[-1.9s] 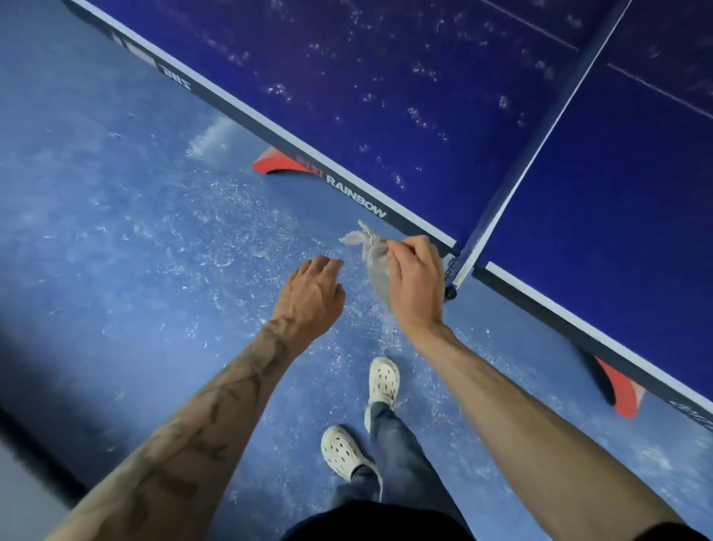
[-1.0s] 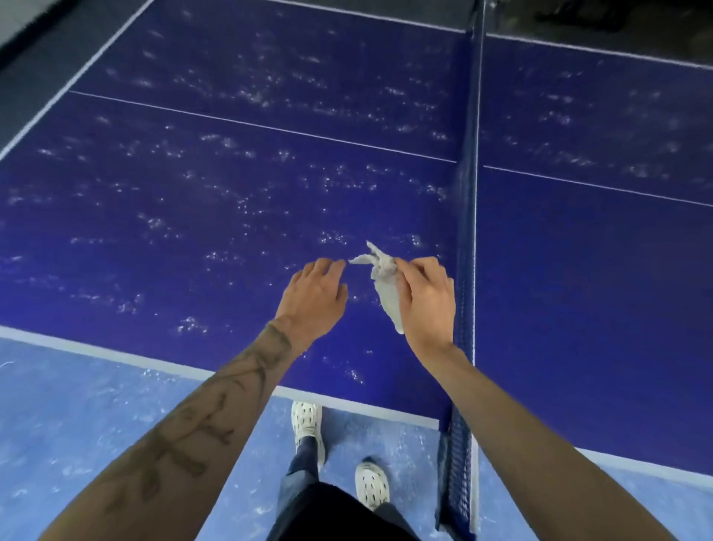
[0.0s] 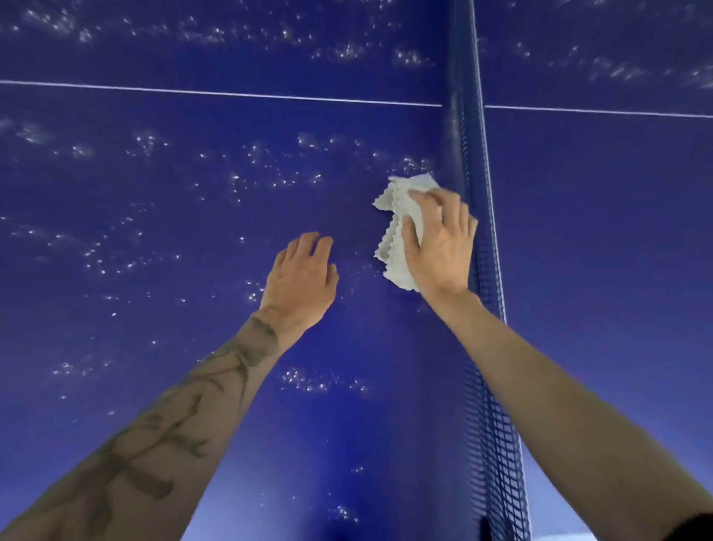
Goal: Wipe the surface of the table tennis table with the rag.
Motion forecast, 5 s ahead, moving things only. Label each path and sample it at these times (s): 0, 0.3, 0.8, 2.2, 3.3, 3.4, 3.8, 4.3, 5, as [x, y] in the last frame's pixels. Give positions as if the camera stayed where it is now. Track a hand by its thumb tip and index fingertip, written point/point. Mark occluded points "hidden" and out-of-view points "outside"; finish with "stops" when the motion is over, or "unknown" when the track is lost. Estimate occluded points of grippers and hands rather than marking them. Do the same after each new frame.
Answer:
light grey rag: [408, 231] [416, 239] [400, 262] [421, 257] [433, 116] [416, 119] [400, 123] [411, 188] [396, 200]
left hand: [328, 265]/[323, 240] [336, 257]/[331, 234] [343, 225]/[333, 201] stops
right hand: [413, 220]/[418, 197] [394, 289]/[399, 268] [389, 248]/[397, 224] [404, 242]/[412, 212] [422, 97]/[436, 71] [401, 104]/[410, 75] [384, 110]/[388, 81] [393, 177]/[395, 147] [379, 189]/[386, 158]

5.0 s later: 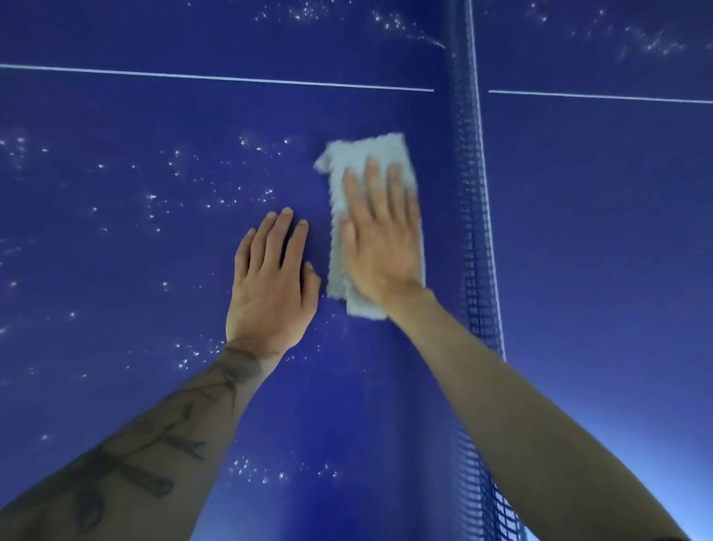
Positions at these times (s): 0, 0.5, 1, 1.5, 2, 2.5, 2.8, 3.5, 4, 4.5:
light grey rag: [374, 225] [374, 284] [398, 311] [411, 304] [393, 356] [377, 251] [412, 173] [422, 249] [414, 293] [386, 336]
left hand: [301, 261]/[291, 219] [274, 302]/[257, 261] [273, 305]/[257, 262] [273, 305]/[258, 262] [272, 305]/[258, 261] [273, 305]/[258, 261] [271, 302]/[257, 261] [272, 305]/[257, 262] [272, 308]/[259, 265] [250, 379]/[236, 333]
right hand: [352, 212]/[360, 167] [352, 273]/[353, 227] [371, 300]/[374, 255] [388, 288]/[399, 244] [373, 356]/[379, 318] [346, 233]/[354, 189] [387, 149]/[403, 110] [403, 227]/[422, 187] [388, 272]/[410, 228] [356, 316]/[378, 268]

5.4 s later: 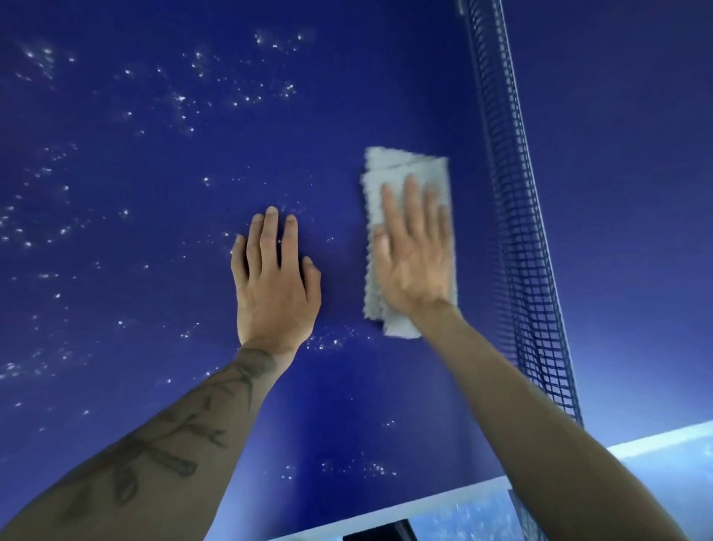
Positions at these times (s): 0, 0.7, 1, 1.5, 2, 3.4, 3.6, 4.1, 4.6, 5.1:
light grey rag: [409, 242] [443, 307] [398, 314] [392, 338] [406, 372] [431, 446] [490, 419] [447, 423] [352, 439] [308, 438]
left hand: [297, 256]/[279, 217] [296, 273]/[281, 237] [304, 342]/[286, 303] [302, 345]/[285, 303] [302, 344]/[287, 305] [265, 424]/[248, 384] [263, 424]/[246, 383] [262, 425]/[244, 382] [112, 412]/[95, 368] [94, 410]/[81, 367]
right hand: [383, 225]/[396, 181] [416, 293]/[416, 248] [371, 304]/[370, 255] [365, 330]/[360, 283] [380, 366]/[374, 318] [410, 439]/[411, 391] [472, 403]/[493, 361] [426, 409]/[443, 363] [329, 424]/[351, 377] [283, 418]/[308, 371]

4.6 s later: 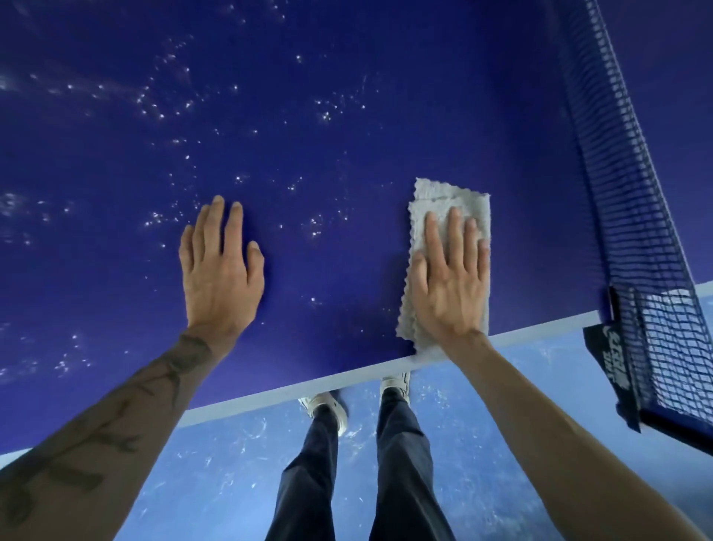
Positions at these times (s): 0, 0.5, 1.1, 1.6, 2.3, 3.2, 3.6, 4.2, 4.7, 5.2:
light grey rag: [447, 268] [408, 267] [329, 275] [321, 264] [395, 205] [365, 153] [338, 153] [367, 117] [366, 93] [381, 48]
left hand: [244, 240]/[227, 206] [227, 243]/[214, 208] [227, 242]/[213, 206] [226, 241]/[212, 205] [226, 242]/[212, 206] [227, 143]/[210, 111] [226, 145]/[209, 111] [226, 145]/[208, 110] [224, 145]/[208, 112] [217, 83]/[198, 51]
right hand: [425, 253]/[440, 214] [385, 249]/[403, 208] [303, 264]/[307, 219] [295, 255]/[294, 210] [371, 188]/[385, 148] [343, 144]/[338, 103] [315, 151]/[300, 109] [341, 105]/[343, 64] [340, 78]/[349, 40] [356, 24]/outside

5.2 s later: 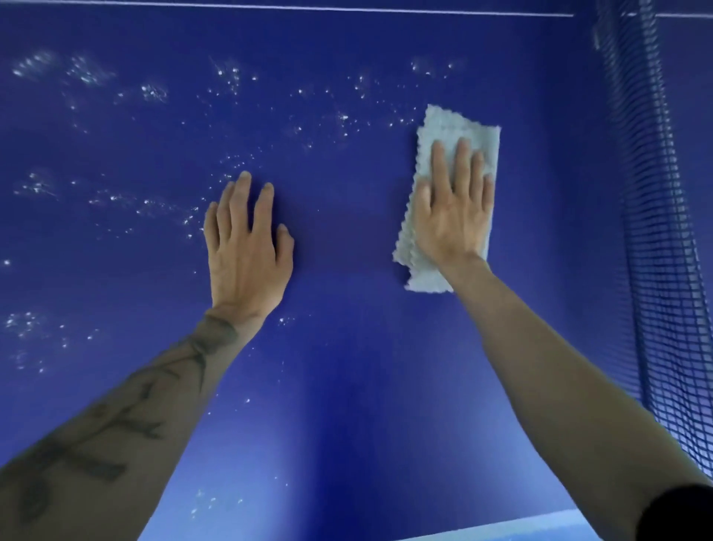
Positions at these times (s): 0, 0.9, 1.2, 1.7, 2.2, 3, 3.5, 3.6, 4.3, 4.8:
light grey rag: [450, 201] [437, 140] [398, 176] [402, 134] [404, 148] [311, 176] [292, 137] [308, 104] [257, 189] [274, 218]
left hand: [273, 223]/[257, 185] [271, 215]/[253, 178] [269, 213]/[251, 176] [270, 214]/[252, 178] [268, 214]/[250, 177] [183, 213]/[164, 174] stops
right hand: [429, 177]/[446, 140] [413, 119]/[427, 80] [377, 165]/[373, 122] [379, 123]/[373, 81] [375, 134]/[375, 92] [282, 163]/[283, 117] [262, 124]/[261, 78] [280, 85]/[292, 41] [233, 185]/[219, 142] [250, 212]/[238, 166]

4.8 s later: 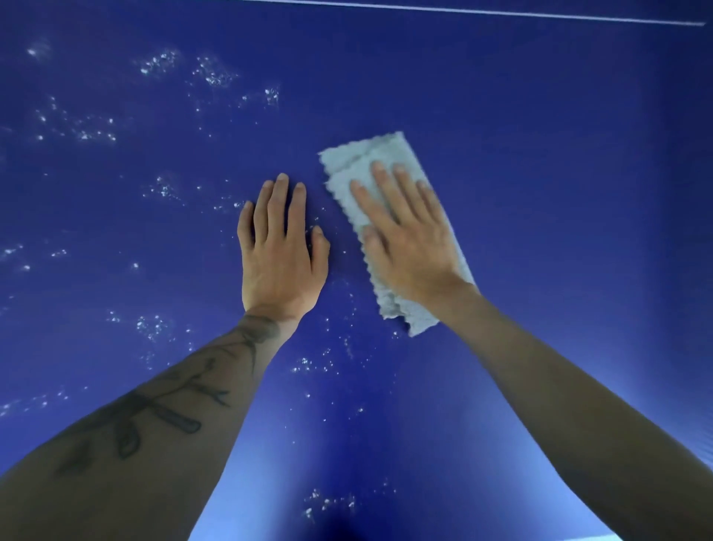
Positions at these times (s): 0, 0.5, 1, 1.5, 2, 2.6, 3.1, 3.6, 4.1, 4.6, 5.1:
light grey rag: [396, 231] [405, 260] [429, 273] [432, 278] [444, 279] [389, 323] [369, 353] [360, 372] [372, 418] [364, 453] [382, 485]
left hand: [309, 224]/[290, 183] [281, 283]/[258, 240] [281, 284]/[258, 240] [279, 284]/[259, 240] [279, 285]/[260, 241] [281, 364]/[263, 323] [277, 364]/[262, 321] [275, 365]/[262, 321] [279, 367]/[264, 326] [271, 449]/[258, 404] [268, 450]/[258, 406]
right hand: [373, 224]/[363, 177] [379, 251]/[373, 204] [403, 258]/[407, 211] [408, 260]/[419, 214] [421, 262]/[437, 216] [362, 311]/[370, 258] [341, 343]/[343, 292] [335, 362]/[331, 314] [350, 412]/[339, 365] [340, 445]/[331, 398] [359, 473]/[356, 425]

